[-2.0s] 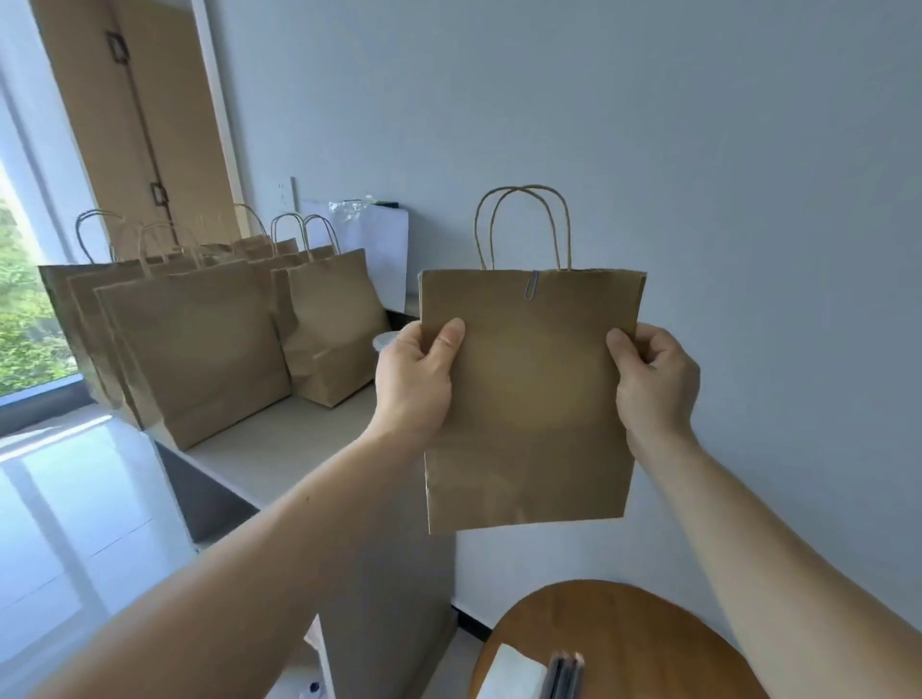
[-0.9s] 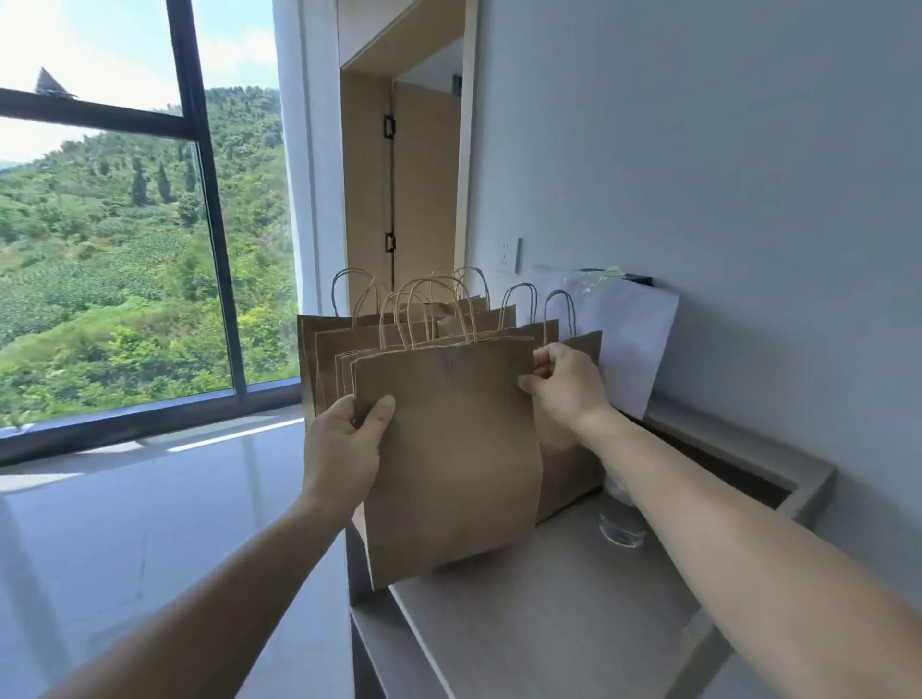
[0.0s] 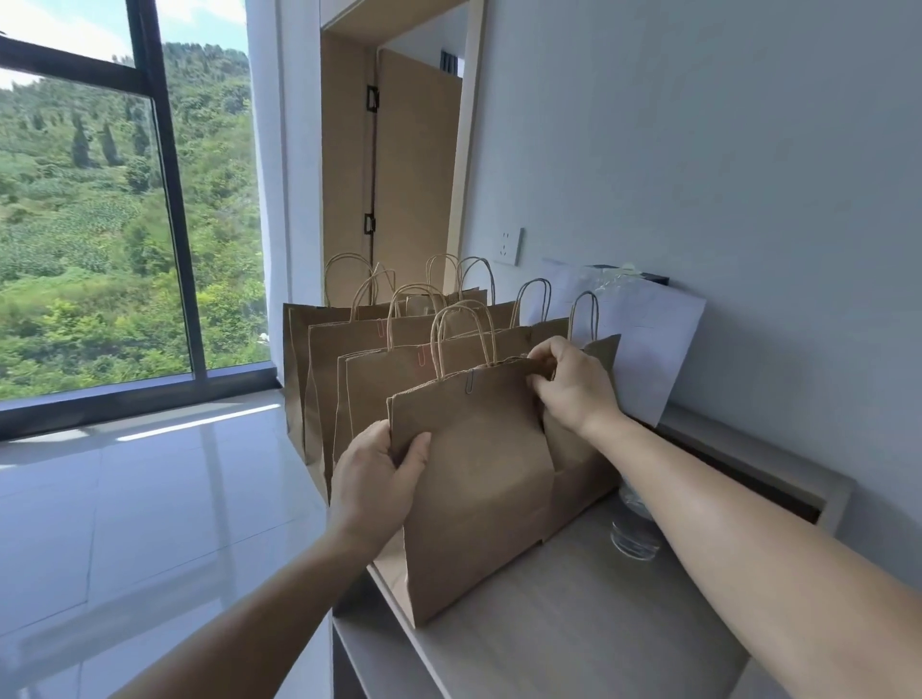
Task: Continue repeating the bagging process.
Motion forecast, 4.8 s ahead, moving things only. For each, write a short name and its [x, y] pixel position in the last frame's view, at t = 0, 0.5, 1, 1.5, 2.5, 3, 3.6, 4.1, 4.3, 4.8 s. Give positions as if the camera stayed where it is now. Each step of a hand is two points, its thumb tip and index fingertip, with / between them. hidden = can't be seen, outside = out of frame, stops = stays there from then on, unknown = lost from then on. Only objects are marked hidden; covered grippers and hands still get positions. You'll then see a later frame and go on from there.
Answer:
left hand: [424, 436]/[420, 431] [470, 436]/[489, 370] outside outside unknown
right hand: [529, 381]/[528, 362] [583, 448]/[602, 391] outside unknown

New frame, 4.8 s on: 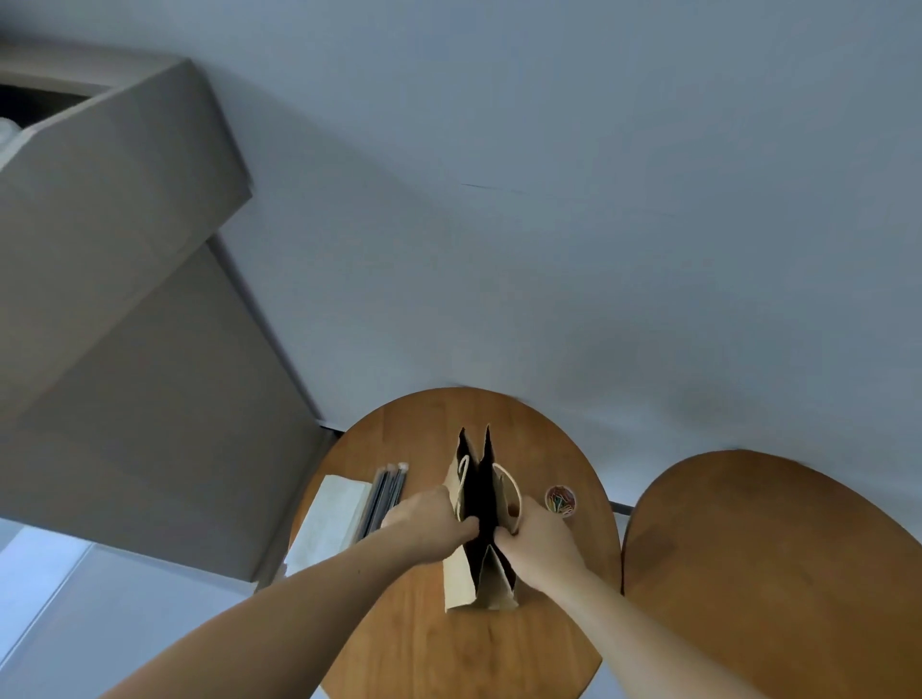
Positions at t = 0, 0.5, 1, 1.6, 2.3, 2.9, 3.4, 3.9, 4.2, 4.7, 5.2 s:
clear lidded plastic cup: [7, 134] [7, 134] [7, 134] [7, 134] [7, 134] outside outside outside [374, 230] [485, 398] [483, 455]
left hand: [478, 520]/[447, 512] [404, 512]/[399, 527] [462, 511]/[436, 446] [360, 331]/[326, 286] outside outside outside [12, 68]/[4, 13] [298, 223]/[294, 171] [439, 526]/[440, 451] [428, 502]/[425, 525]
right hand: [497, 523]/[506, 518] [534, 538]/[540, 535] [495, 535]/[511, 483] [421, 363]/[427, 333] outside outside outside outside [322, 205]/[376, 120] [464, 405]/[492, 338] [475, 496]/[478, 411]

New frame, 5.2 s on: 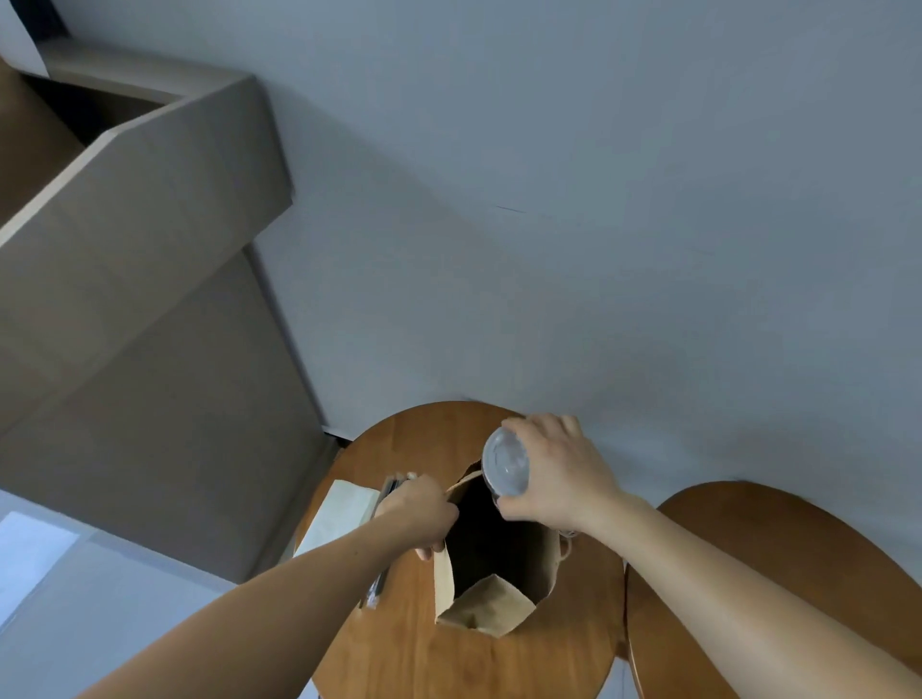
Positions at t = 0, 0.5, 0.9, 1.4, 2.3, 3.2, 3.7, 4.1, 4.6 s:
brown paper bag: [494, 562] [490, 543] [507, 544] [500, 542] [492, 549] stops
clear lidded plastic cup: [507, 466] [488, 548] [477, 545] [466, 548] [488, 548] stops
left hand: [445, 511]/[441, 533] [444, 506]/[442, 527] [445, 515]/[442, 527] [447, 509]/[436, 516] [320, 466]/[318, 476] [287, 518]/[294, 513] [317, 501]/[311, 502] [335, 506]/[336, 506] [333, 518]/[331, 514]
right hand: [499, 505]/[503, 423] [486, 589]/[472, 507] [464, 564]/[490, 505] [459, 562]/[478, 514] [360, 482]/[358, 494] [350, 530]/[364, 535] [350, 505]/[351, 507] [377, 513]/[378, 517] [385, 552]/[394, 555]

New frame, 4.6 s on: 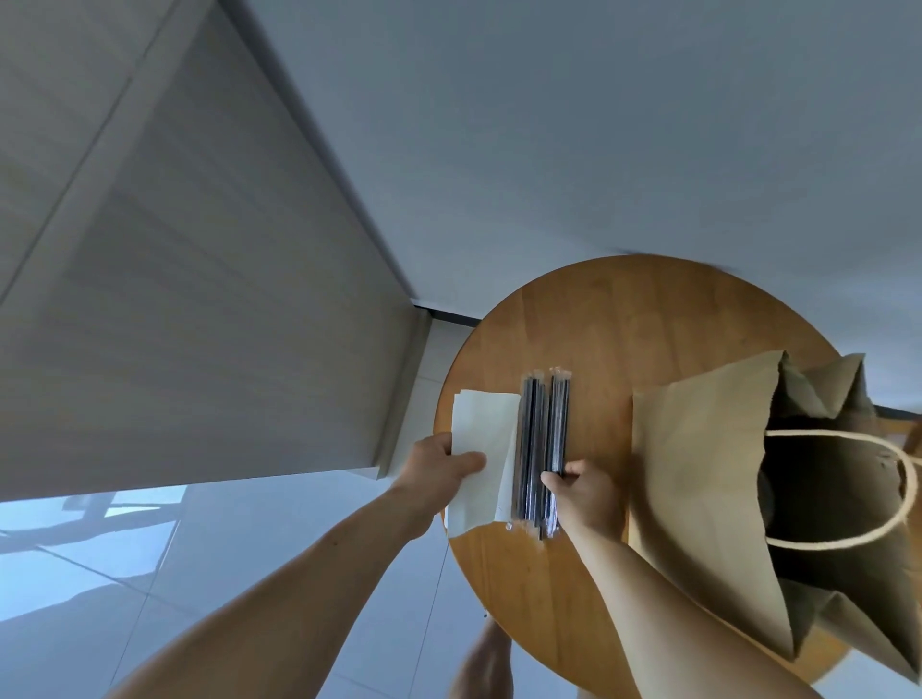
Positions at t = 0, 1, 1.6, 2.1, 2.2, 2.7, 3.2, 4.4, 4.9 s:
brown paper bag: [771, 504] [771, 504] [771, 504] [771, 504] [757, 520] [756, 505] [746, 493] [747, 494] [749, 509]
white paper napkin: [484, 458] [629, 364] outside outside outside outside [755, 497] [780, 516] hidden
wrapped black straw: [556, 454] [644, 397] outside outside outside outside [766, 490] [781, 507] hidden
left hand: [484, 455]/[477, 445] [642, 372]/[629, 357] outside [836, 555]/[739, 463] [781, 508]/[720, 495] [687, 461]/[684, 484] [703, 471]/[687, 497] [726, 470]/[701, 485] [826, 609]/[802, 558]
right hand: [546, 472]/[557, 474] [607, 425]/[629, 442] outside outside [891, 338]/[876, 336] outside [751, 500]/[749, 502] outside [843, 516]/[807, 523]

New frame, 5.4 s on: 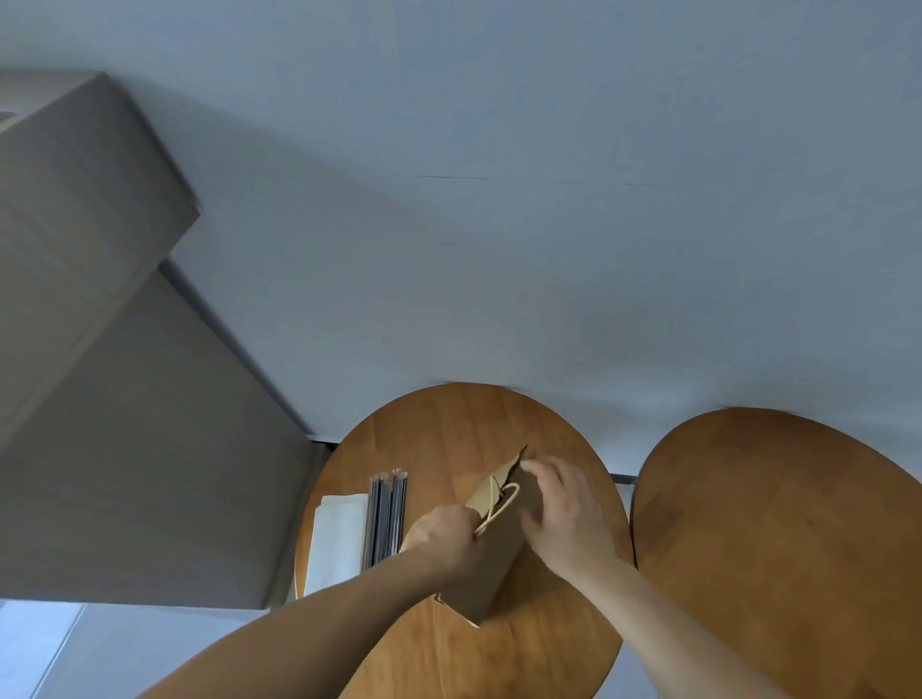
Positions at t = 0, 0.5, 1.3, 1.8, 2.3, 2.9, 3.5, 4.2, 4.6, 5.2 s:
brown paper bag: [493, 545] [509, 545] [512, 522] [518, 522] [518, 522] [518, 526] [517, 525] [518, 523] [513, 528] [505, 533]
yellow paper clip: hidden hidden hidden hidden hidden hidden hidden hidden [570, 477] [531, 435]
left hand: [477, 529]/[470, 541] [478, 518]/[483, 516] [482, 481]/[481, 491] [480, 489]/[475, 503] [481, 490]/[485, 499] [478, 493]/[484, 501] [476, 494]/[484, 494] [481, 493]/[484, 509] [481, 495]/[478, 513] [479, 492]/[467, 511]
right hand: [520, 512]/[519, 468] [512, 518]/[522, 523] [569, 482]/[573, 498] [565, 482]/[565, 497] [558, 477]/[561, 488] [554, 480]/[555, 490] [551, 484]/[553, 495] [560, 484]/[562, 495] [572, 481]/[571, 476] [527, 449]/[531, 432]

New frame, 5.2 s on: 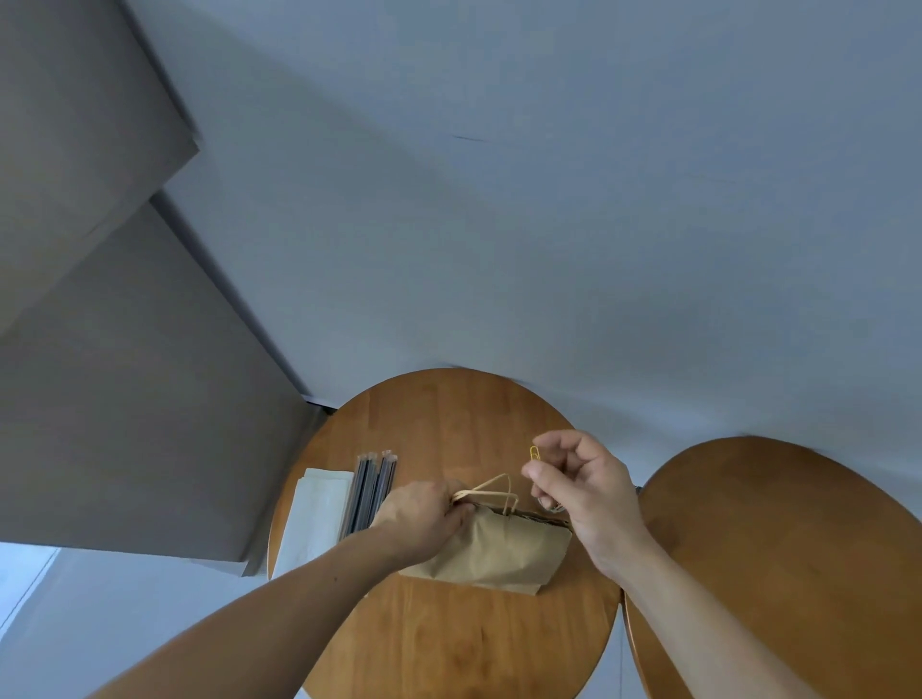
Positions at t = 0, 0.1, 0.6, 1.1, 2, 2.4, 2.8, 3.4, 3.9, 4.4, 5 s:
brown paper bag: [490, 548] [485, 549] [469, 559] [478, 563] [480, 560] [482, 558] [480, 555] [488, 549] [454, 564] [19, 612] hidden
yellow paper clip: [534, 454] [524, 468] [483, 513] [485, 513] [488, 512] [487, 516] [486, 527] [490, 513] [455, 496] outside hidden
left hand: [468, 498]/[452, 518] [468, 496]/[456, 512] [469, 500]/[461, 512] [470, 502]/[467, 506] [474, 498]/[473, 506] [478, 494]/[477, 503] [444, 528]/[442, 489] [411, 535]/[413, 543] [370, 527]/[375, 536] outside unknown
right hand: [527, 468]/[535, 450] [517, 483]/[520, 464] [489, 520]/[485, 517] [489, 496]/[486, 496] [494, 493]/[471, 465] [487, 498]/[480, 481] [517, 507]/[531, 496] [543, 546]/[546, 534] [532, 513]/[543, 533] [294, 379]/[285, 398] unknown

